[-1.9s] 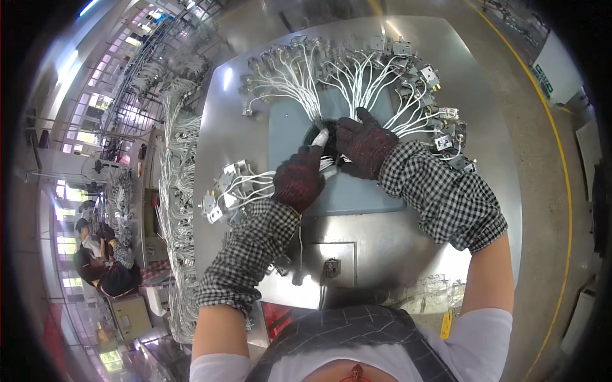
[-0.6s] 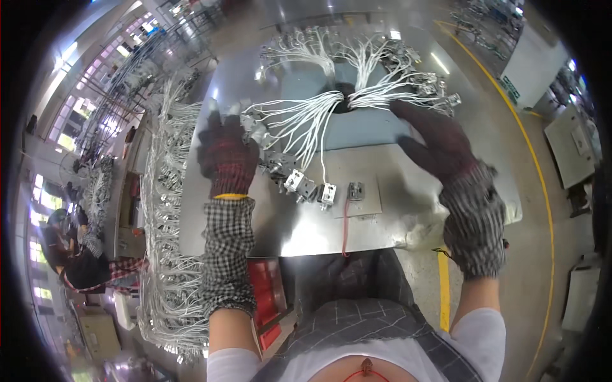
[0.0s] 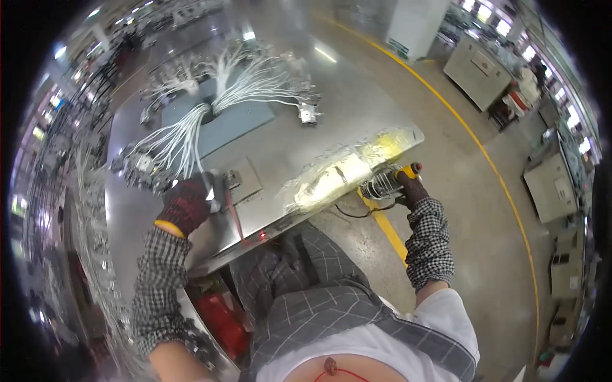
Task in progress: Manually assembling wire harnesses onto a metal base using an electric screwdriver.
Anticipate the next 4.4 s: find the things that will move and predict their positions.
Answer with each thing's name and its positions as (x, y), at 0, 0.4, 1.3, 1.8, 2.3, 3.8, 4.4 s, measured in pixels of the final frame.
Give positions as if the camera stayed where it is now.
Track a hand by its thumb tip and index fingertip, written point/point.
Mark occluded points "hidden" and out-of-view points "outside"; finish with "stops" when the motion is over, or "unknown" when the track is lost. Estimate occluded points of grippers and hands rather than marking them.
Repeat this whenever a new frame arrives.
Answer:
yellow-taped electric screwdriver: (405, 175) (440, 150) (237, 110) (222, 121) (219, 120) (252, 76) (260, 55)
metal switch with white wire: (212, 188) (214, 187) (229, 176) (212, 173) stops
metal switch with white wire: hidden hidden (185, 196) (185, 196) (185, 196) (221, 154) (225, 163)
left hand: (206, 199)/(209, 183) (216, 192)/(208, 175) (239, 190)/(229, 162) (199, 187)/(165, 162) (179, 184)/(160, 161) (248, 190)/(233, 176) (328, 219)/(322, 208)
right hand: (399, 177)/(397, 176) (429, 151)/(430, 131) (237, 107)/(245, 64) (211, 123)/(230, 68) (202, 126)/(226, 65) (274, 87)/(270, 75) (303, 123)/(309, 96)

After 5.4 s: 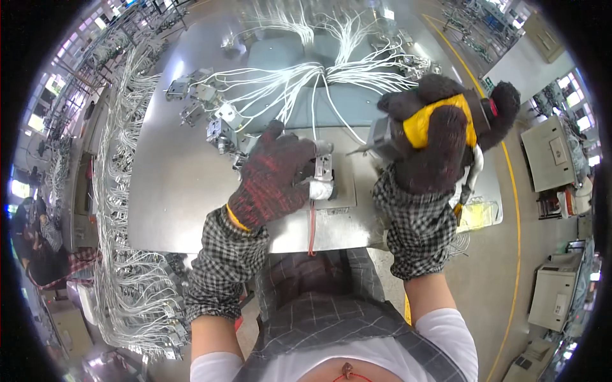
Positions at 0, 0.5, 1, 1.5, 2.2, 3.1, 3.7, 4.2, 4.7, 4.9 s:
yellow-taped electric screwdriver: (432, 122) (412, 138) (390, 141) (395, 136) (390, 128) (416, 129) (402, 139) (409, 136) (410, 132) (405, 138)
bundle of white-wired metal switches: (244, 100) (244, 100) (244, 100) (244, 100) (244, 100) (244, 100) (244, 100) (235, 114) (230, 111) (230, 111)
metal switch with white wire: hidden hidden hidden hidden (286, 171) (328, 169) (333, 171) (329, 176) stops
metal switch with white wire: hidden hidden hidden hidden hidden hidden hidden (275, 185) (275, 185) (307, 177)
left hand: (329, 190)/(329, 149) (331, 189)/(327, 154) (310, 186)/(305, 152) (331, 192)/(321, 165) (286, 191)/(289, 150) (337, 190)/(321, 153) (341, 192)/(324, 153) (218, 143)/(206, 110) (275, 186)/(262, 134) (304, 197)/(305, 159)
right hand: (448, 106)/(481, 79) (418, 136)/(467, 88) (346, 144)/(402, 78) (348, 139)/(396, 76) (348, 132)/(399, 62) (417, 111)/(480, 74) (395, 125)/(463, 76) (408, 118)/(458, 77) (416, 118)/(448, 82) (397, 125)/(456, 80)

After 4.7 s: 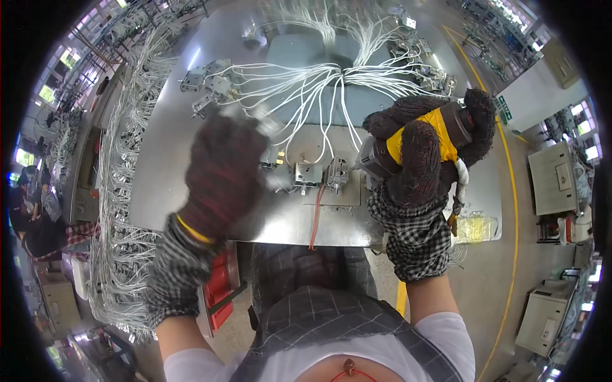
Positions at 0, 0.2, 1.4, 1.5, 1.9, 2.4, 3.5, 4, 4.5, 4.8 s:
yellow-taped electric screwdriver: (421, 138) (415, 143) (437, 128) (449, 128) (422, 138) (406, 134) (408, 143) (409, 143) (429, 137) (413, 141)
metal switch with white wire: (308, 174) (315, 173) (325, 163) (339, 165) (338, 172) (335, 174) hidden hidden hidden hidden
metal switch with white wire: hidden hidden hidden hidden hidden (287, 176) (336, 173) (333, 170) (333, 170) hidden
metal switch with white wire: hidden hidden hidden hidden hidden hidden hidden (296, 178) (326, 167) (335, 170)
left hand: (284, 177)/(277, 125) (310, 192)/(315, 154) (341, 185)/(339, 136) (346, 189)/(345, 142) (346, 198)/(341, 155) (271, 167)/(280, 132) (339, 200)/(335, 152) (296, 191)/(306, 164) (337, 188)/(329, 151) (343, 193)/(337, 151)
right hand: (428, 126)/(462, 95) (410, 129)/(470, 93) (453, 113)/(500, 83) (470, 117)/(514, 92) (423, 129)/(483, 91) (373, 123)/(435, 72) (379, 140)/(438, 85) (372, 132)/(448, 77) (443, 116)/(486, 91) (392, 129)/(463, 83)

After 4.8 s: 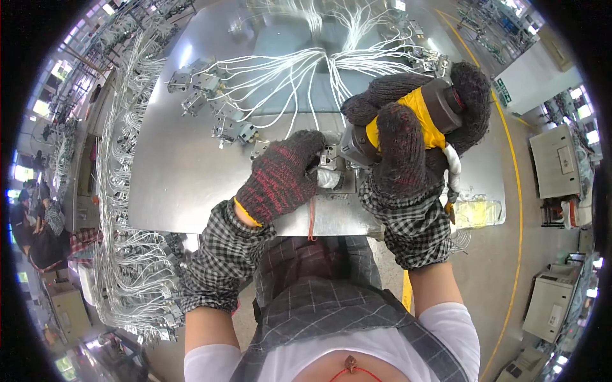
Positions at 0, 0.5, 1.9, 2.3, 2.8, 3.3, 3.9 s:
yellow-taped electric screwdriver: (404, 121) (402, 120) (410, 119) (402, 122) (434, 116) (407, 122) (403, 133)
metal switch with white wire: hidden (281, 157) (331, 154) (325, 158) (325, 158) (325, 158) hidden
metal switch with white wire: hidden hidden hidden (272, 147) (323, 161) (329, 158) (346, 170)
metal switch with white wire: hidden hidden (246, 146) (247, 147) (249, 130) (249, 130) (287, 148)
left hand: (338, 181)/(330, 138) (280, 169)/(284, 139) (341, 181)/(332, 142) (252, 159)/(249, 121) (331, 182)/(325, 137) (337, 183)/(332, 142) (288, 169)/(295, 128)
right hand: (380, 109)/(454, 57) (367, 113)/(425, 61) (412, 114)/(473, 57) (369, 117)/(449, 59) (445, 94)/(486, 70) (393, 108)/(463, 56) (379, 119)/(468, 78)

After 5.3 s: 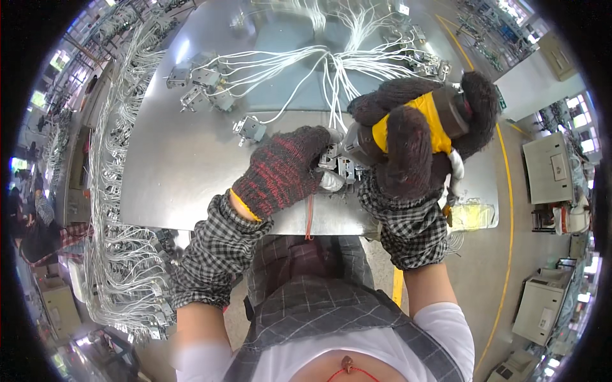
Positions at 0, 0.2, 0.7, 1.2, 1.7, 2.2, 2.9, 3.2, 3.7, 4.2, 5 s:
yellow-taped electric screwdriver: (409, 126) (404, 129) (412, 112) (438, 159) (446, 99) (492, 82) (432, 113) (412, 123) (401, 125) stops
metal switch with white wire: (251, 129) (264, 134) (299, 147) (297, 144) (298, 146) (319, 128) (324, 147) (330, 153) (323, 157) stops
metal switch with white wire: hidden hidden hidden hidden hidden hidden hidden hidden (207, 128) (259, 169) (259, 169)
metal switch with white wire: hidden hidden hidden hidden hidden hidden hidden hidden hidden (202, 110) (247, 154)
left hand: (335, 185)/(330, 140) (274, 142)/(272, 104) (305, 168)/(304, 129) (304, 163)/(302, 126) (304, 164)/(302, 128) (317, 150)/(313, 111) (333, 173)/(326, 133) (337, 182)/(327, 144) (201, 116)/(196, 93) (207, 113)/(193, 93) (271, 177)/(261, 139)
right hand: (399, 111)/(474, 72) (376, 123)/(454, 73) (417, 87)/(444, 60) (464, 137)/(450, 139) (466, 82)/(458, 82) (515, 73)/(502, 63) (479, 100)/(488, 45) (413, 117)/(481, 74) (373, 110)/(454, 61) (389, 113)/(435, 69) (375, 119)/(452, 66)

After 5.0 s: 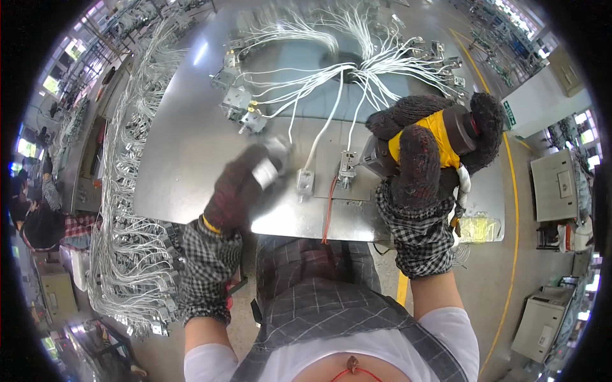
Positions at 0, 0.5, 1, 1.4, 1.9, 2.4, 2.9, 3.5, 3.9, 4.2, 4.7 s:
yellow-taped electric screwdriver: (423, 140) (439, 134) (444, 135) (427, 145) (461, 134) (425, 139) (427, 143) (427, 139) (428, 139) (458, 129) (437, 135)
bundle of white-wired metal switches: (263, 100) (263, 100) (263, 100) (263, 100) (263, 100) (263, 100) (263, 100) (289, 106) (303, 106) (301, 115) (301, 115)
metal switch with white wire: (305, 181) (305, 181) (348, 164) (347, 164) (347, 164) hidden hidden hidden hidden hidden hidden
metal switch with white wire: (274, 156) (323, 179) (332, 165) (332, 165) (358, 167) (349, 166) (349, 165) (351, 165) (351, 165) (351, 165) hidden
metal switch with white wire: hidden hidden hidden hidden hidden (281, 123) (281, 123) (290, 110) (307, 118) (355, 158) (351, 162)
left hand: (295, 180)/(288, 143) (344, 208)/(345, 154) (351, 188)/(347, 148) (347, 198)/(344, 141) (360, 198)/(363, 150) (351, 188)/(343, 153) (352, 182)/(348, 134) (294, 119)/(274, 86) (314, 131)/(306, 98) (357, 173)/(360, 133) (356, 185)/(347, 150)
right hand: (402, 132)/(469, 88) (449, 120)/(498, 85) (464, 118)/(503, 94) (374, 159)/(399, 104) (470, 119)/(506, 95) (418, 135)/(465, 87) (407, 132)/(482, 93) (403, 133)/(458, 89) (400, 132)/(473, 92) (465, 110)/(507, 90) (427, 116)/(486, 90)

